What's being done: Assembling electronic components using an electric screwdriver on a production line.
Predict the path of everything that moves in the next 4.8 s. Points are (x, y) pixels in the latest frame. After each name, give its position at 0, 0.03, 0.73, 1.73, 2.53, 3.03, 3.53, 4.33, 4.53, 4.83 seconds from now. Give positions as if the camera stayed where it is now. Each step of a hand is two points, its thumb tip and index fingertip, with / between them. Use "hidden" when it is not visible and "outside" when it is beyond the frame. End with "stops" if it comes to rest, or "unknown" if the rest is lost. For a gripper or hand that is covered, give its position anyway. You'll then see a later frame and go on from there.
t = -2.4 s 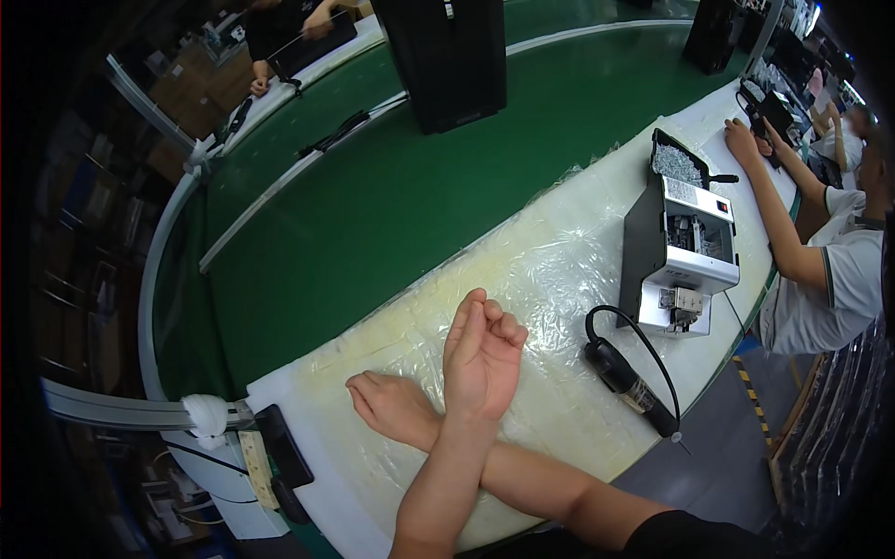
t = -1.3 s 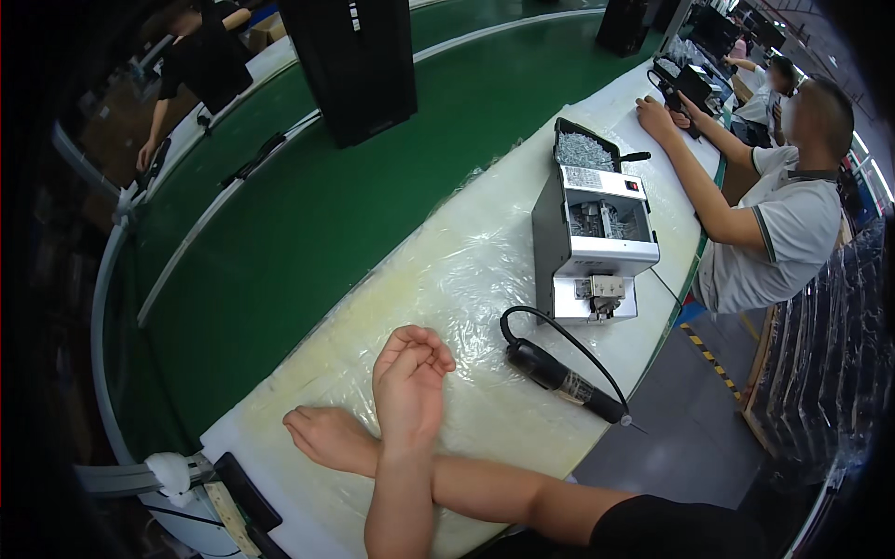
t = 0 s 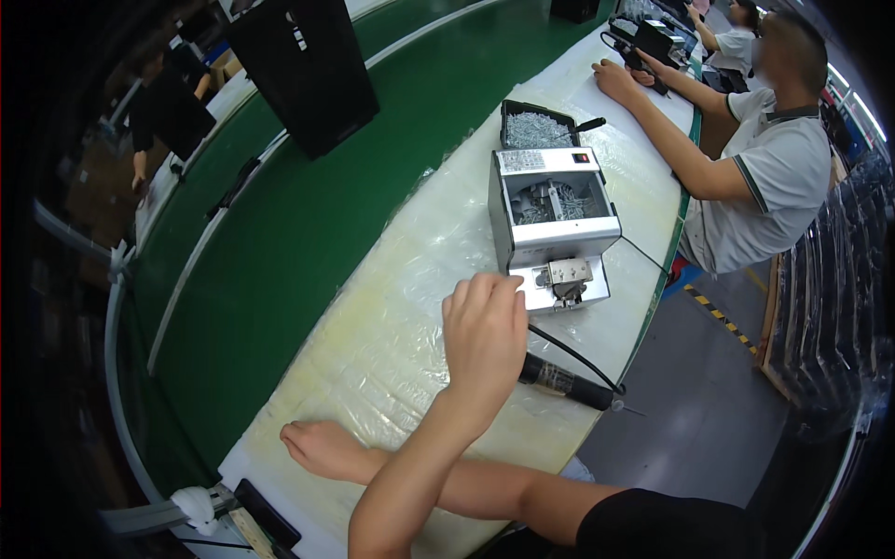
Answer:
left hand: (510, 301)/(512, 290) (523, 292)/(522, 281) (536, 287)/(535, 277) (521, 278)/(518, 274) (527, 284)/(526, 274) (525, 288)/(528, 272) (527, 292)/(531, 274) (479, 278)/(491, 269) (466, 273)/(486, 272) (472, 277)/(486, 278)

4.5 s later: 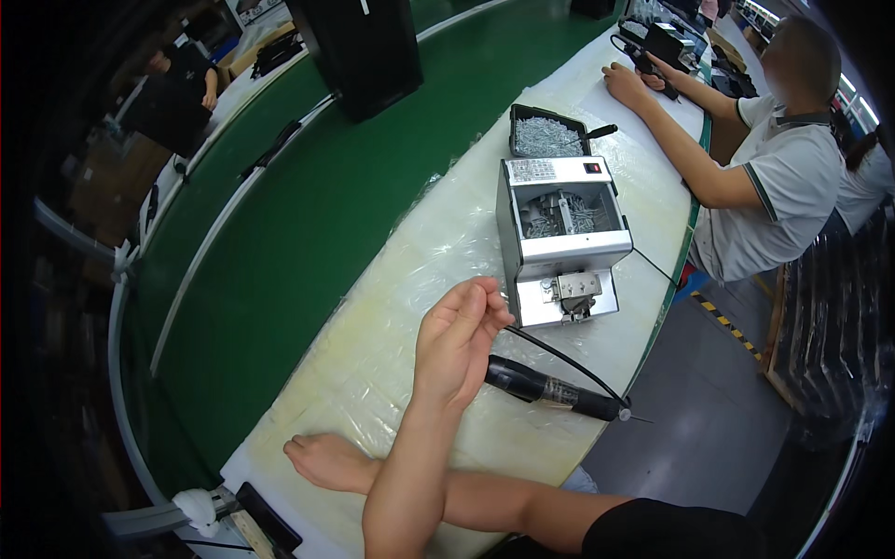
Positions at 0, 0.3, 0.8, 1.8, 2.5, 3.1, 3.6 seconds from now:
black vented appliance housing: (168, 116) (168, 116) (168, 116) (168, 116) (168, 116) (169, 192) (178, 267)
left hand: (473, 286)/(492, 285) (479, 291)/(493, 290) (472, 293)/(493, 286) (476, 288)/(467, 310) (271, 217)/(271, 189) (125, 188)/(119, 191) (169, 153)/(169, 209)
right hand: (299, 457)/(304, 456) (298, 458)/(304, 456) (300, 459)/(304, 457) (300, 460)/(303, 457) (295, 444)/(295, 439) (295, 438)/(294, 435) (298, 429)/(296, 425)

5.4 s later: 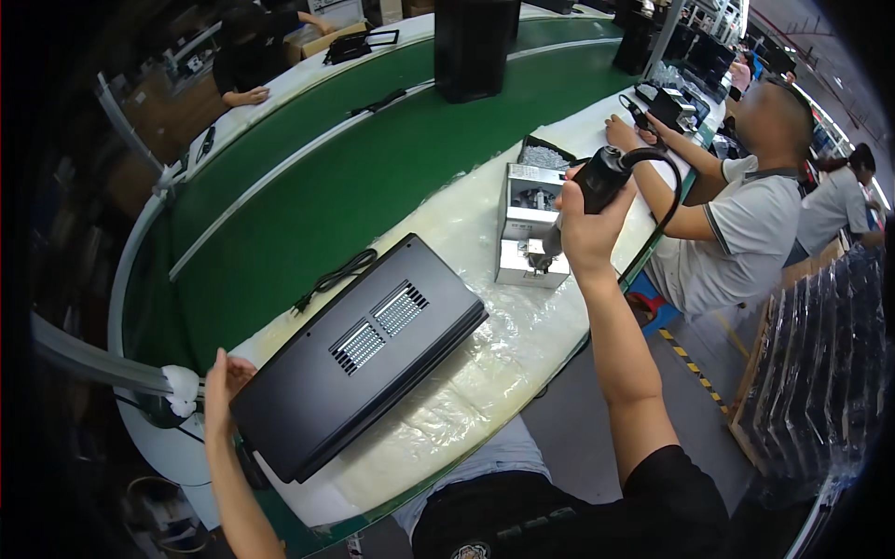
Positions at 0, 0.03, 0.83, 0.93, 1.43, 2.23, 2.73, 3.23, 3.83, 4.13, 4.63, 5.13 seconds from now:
black electric screwdriver: (587, 198) (588, 199) (445, 90) (436, 94) (395, 117) (611, 203) (575, 190) (175, 256) (199, 251) (191, 248) (634, 201) (592, 199)
black vented appliance housing: (359, 358) (363, 357) (370, 354) (371, 353) (369, 356) (367, 352) (378, 354) (379, 358) (378, 359) (373, 356) (379, 356) (327, 318)
left hand: (219, 349)/(250, 371) (221, 345)/(249, 365) (441, 280)/(408, 241) (440, 280)/(407, 241) (437, 282)/(409, 243) (320, 360)/(296, 328) (331, 357)/(306, 330) (334, 353)/(307, 331) (336, 354)/(311, 331) (329, 349)/(307, 328) (222, 389)/(257, 392) (226, 190)/(238, 205)
right hand: (567, 180)/(608, 160) (568, 185)/(609, 163) (393, 65)/(467, 11) (380, 73)/(452, 14) (345, 113)/(402, 46) (593, 187)/(630, 165) (603, 135)/(602, 104) (161, 265)/(182, 175) (177, 296)/(191, 180) (170, 278)/(191, 172) (633, 163)/(646, 152) (574, 182)/(599, 169)

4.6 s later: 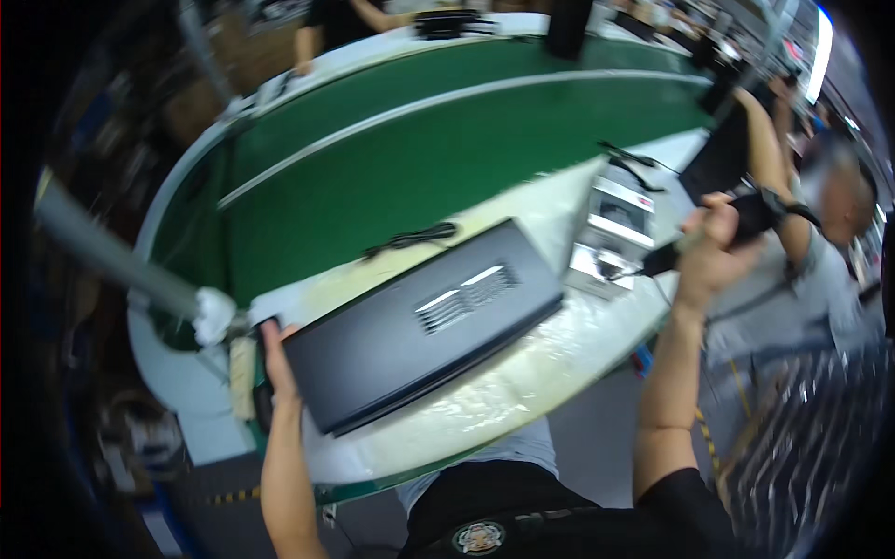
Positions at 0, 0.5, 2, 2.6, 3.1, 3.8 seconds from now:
black electric screwdriver: (710, 233) (669, 224) outside (801, 227) (669, 218) (680, 139)
black vented appliance housing: (422, 328) (431, 274) (511, 236) (502, 235) (464, 246) (465, 270)
left hand: (258, 326)/(294, 337) (372, 117)/(359, 139) (587, 172)/(540, 121) (353, 135)/(403, 155) (425, 86)/(428, 140) (469, 238)/(442, 211)
right hand: (718, 202)/(727, 196) (659, 205)/(678, 200) outside (836, 207)/(827, 185) (665, 200)/(689, 192) (700, 105)/(707, 103)

